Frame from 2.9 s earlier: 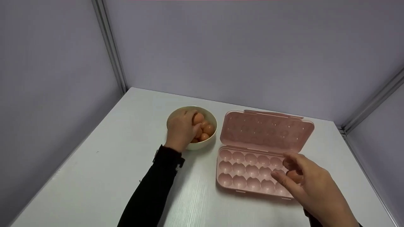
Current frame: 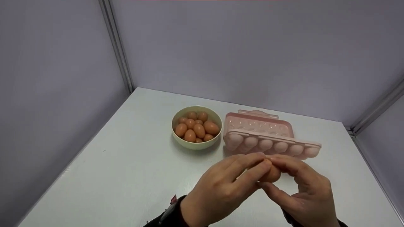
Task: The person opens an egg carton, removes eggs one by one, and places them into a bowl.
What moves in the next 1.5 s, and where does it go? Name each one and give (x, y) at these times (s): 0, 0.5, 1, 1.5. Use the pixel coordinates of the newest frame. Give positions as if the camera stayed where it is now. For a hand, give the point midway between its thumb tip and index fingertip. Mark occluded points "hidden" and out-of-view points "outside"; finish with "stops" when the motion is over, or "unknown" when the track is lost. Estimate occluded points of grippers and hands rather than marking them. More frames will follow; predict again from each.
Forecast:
pink plastic egg carton: (266, 137) (266, 137) (266, 137) (263, 147)
brown egg: hidden (265, 175) (257, 167) (233, 144)

